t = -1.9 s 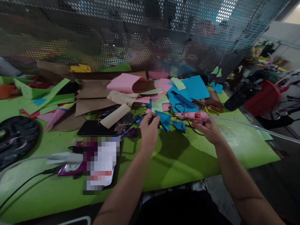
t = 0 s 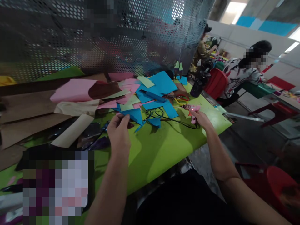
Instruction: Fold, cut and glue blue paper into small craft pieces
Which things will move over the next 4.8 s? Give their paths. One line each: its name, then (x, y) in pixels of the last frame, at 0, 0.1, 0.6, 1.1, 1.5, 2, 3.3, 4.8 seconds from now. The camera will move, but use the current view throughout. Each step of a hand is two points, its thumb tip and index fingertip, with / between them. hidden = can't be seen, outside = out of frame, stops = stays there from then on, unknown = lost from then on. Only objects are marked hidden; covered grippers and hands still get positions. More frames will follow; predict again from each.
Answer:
small folded blue paper piece: (155, 122) (155, 122) (155, 122) (159, 123) (156, 117) (155, 114) (147, 118) (148, 117)
left hand: (129, 116)/(126, 120) (129, 116)/(126, 120) (129, 117)/(126, 120) (130, 116)/(128, 120) (133, 117)/(131, 121) (129, 116)/(128, 120) (136, 118)/(136, 118) (137, 118)/(137, 119)
right hand: (190, 110)/(191, 119) (190, 111)/(192, 120) (171, 116)/(171, 116) (161, 124)/(159, 121) (154, 114)/(156, 112) (154, 110)/(158, 110) (144, 112)/(149, 112) (144, 111)/(150, 112)

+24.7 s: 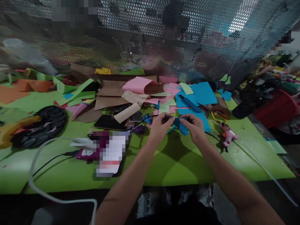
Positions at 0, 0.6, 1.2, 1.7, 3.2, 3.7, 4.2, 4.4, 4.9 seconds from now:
small folded blue paper piece: (183, 128) (184, 127) (184, 129) (184, 129) (182, 117) (182, 120) (183, 120) stops
left hand: (175, 119)/(173, 120) (174, 116)/(172, 119) (177, 119)/(175, 120) (177, 120)/(175, 121) (180, 120)/(179, 119) stops

